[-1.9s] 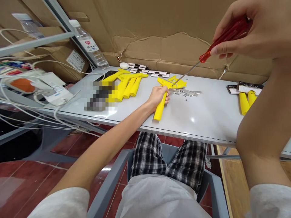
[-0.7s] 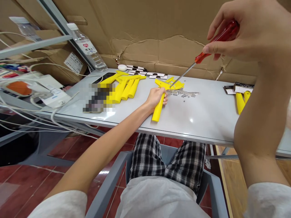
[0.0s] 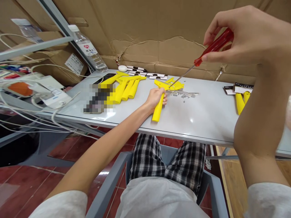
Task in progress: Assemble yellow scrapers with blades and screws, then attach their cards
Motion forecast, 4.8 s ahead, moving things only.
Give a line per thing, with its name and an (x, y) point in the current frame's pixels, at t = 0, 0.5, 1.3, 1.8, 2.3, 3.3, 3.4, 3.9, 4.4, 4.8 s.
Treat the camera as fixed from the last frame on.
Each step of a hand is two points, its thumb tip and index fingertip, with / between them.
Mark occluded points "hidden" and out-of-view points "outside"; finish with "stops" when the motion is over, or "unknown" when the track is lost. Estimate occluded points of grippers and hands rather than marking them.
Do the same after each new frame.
right hand: (206, 61)/(208, 48) (208, 62)/(208, 49) (204, 53)/(209, 46) (206, 51)/(209, 47) (202, 52)/(207, 48) (202, 55)/(208, 47) (204, 55)/(210, 49) (204, 53)/(209, 47) (207, 56)/(207, 44) (210, 61)/(207, 46)

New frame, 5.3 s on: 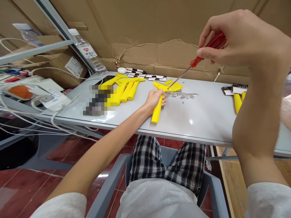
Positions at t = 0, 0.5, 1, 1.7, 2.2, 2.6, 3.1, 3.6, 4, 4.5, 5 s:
red-handled screwdriver: (195, 62) (194, 62) (194, 63) (194, 65) (200, 62) (212, 80) (204, 90) (210, 91) stops
yellow scraper: (160, 104) (159, 104) (159, 104) (159, 104) (159, 105) (161, 103) (161, 105) (164, 108) (161, 110) (162, 104) (164, 106)
left hand: (166, 93)/(161, 93) (165, 94)/(162, 94) (166, 93)/(161, 93) (165, 93)/(161, 93) (167, 93)/(162, 94) (169, 93)/(165, 93) (170, 96)/(169, 95) (176, 100)/(173, 100) (176, 101)/(171, 102) (169, 94)/(168, 97) (173, 102)/(176, 88)
right hand: (201, 59)/(204, 51) (201, 56)/(202, 47) (200, 61)/(201, 48) (201, 63)/(202, 54) (206, 56)/(210, 57) (217, 75)/(222, 78) (202, 91)/(202, 91) (186, 100)/(184, 99) (185, 101)/(183, 102) (190, 101)/(188, 99) (187, 100)/(186, 98)

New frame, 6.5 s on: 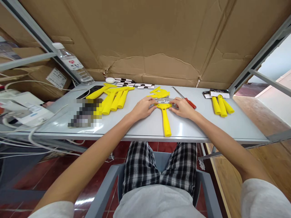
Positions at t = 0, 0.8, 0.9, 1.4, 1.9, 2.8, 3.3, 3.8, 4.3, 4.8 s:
left hand: (156, 106)/(159, 105) (152, 119)/(153, 111) (153, 119)/(152, 111) (154, 120)/(153, 111) (154, 120)/(152, 111) (159, 105)/(161, 102) (159, 107)/(162, 106) stops
right hand: (170, 108)/(168, 104) (175, 119)/(176, 110) (175, 119)/(176, 110) (175, 120)/(176, 111) (175, 119)/(176, 112) (176, 103)/(173, 104) (175, 105)/(172, 105) (174, 103)/(172, 105) (170, 105)/(168, 107) (171, 105)/(167, 107)

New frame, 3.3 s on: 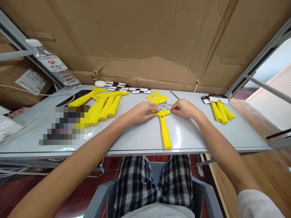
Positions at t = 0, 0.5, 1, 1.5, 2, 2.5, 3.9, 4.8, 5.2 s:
yellow scraper: (164, 127) (166, 127) (166, 128) (165, 127) (166, 127) (166, 127) (159, 126) (152, 127) (156, 120)
left hand: (157, 115)/(160, 113) (157, 116)/(160, 113) (157, 116)/(161, 115) (157, 116)/(160, 115) (157, 116)/(161, 114) (157, 116)/(160, 115) (148, 109)/(154, 109) (158, 120)/(163, 115) (158, 121)/(163, 120)
right hand: (173, 111)/(170, 111) (172, 109)/(171, 111) (168, 112)/(166, 113) (170, 112)/(165, 114) (170, 112)/(165, 114) (171, 111)/(165, 114) (175, 110)/(170, 110) stops

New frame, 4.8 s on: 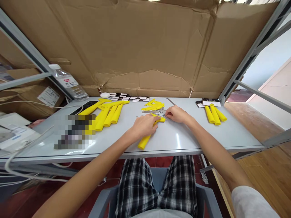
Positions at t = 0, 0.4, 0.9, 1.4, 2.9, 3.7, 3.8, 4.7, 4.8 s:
red-handled screwdriver: (173, 103) (173, 103) (173, 103) (173, 103) (173, 103) (182, 105) (181, 102) (185, 99) (187, 99)
yellow scraper: (150, 131) (154, 124) (151, 125) (153, 127) (152, 128) (149, 121) stops
left hand: (155, 124)/(160, 120) (155, 126)/(160, 124) (160, 117)/(160, 115) (162, 118)/(160, 115) (161, 118)/(160, 116) (152, 113)/(150, 110) stops
right hand: (169, 116)/(166, 117) (168, 114)/(166, 116) (167, 107)/(166, 109) (161, 112)/(162, 113) (158, 111)/(160, 113) (185, 110)/(184, 103) (185, 105)/(184, 99) (188, 96)/(195, 91) (190, 95)/(198, 90)

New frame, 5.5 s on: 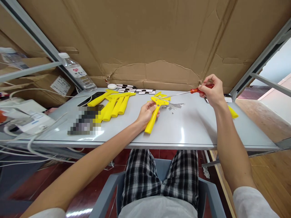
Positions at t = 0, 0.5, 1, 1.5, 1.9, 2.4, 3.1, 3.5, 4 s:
red-handled screwdriver: (191, 91) (189, 92) (188, 93) (182, 86) (169, 78) (171, 77) (171, 77) (170, 78) (169, 76)
right hand: (196, 87)/(206, 83) (193, 89)/(203, 84) (192, 90)/(203, 85) (188, 85)/(196, 76) (169, 72)/(175, 67) (181, 76)/(176, 64) (172, 71)/(177, 67) (173, 77)/(174, 65) (170, 79)/(171, 67)

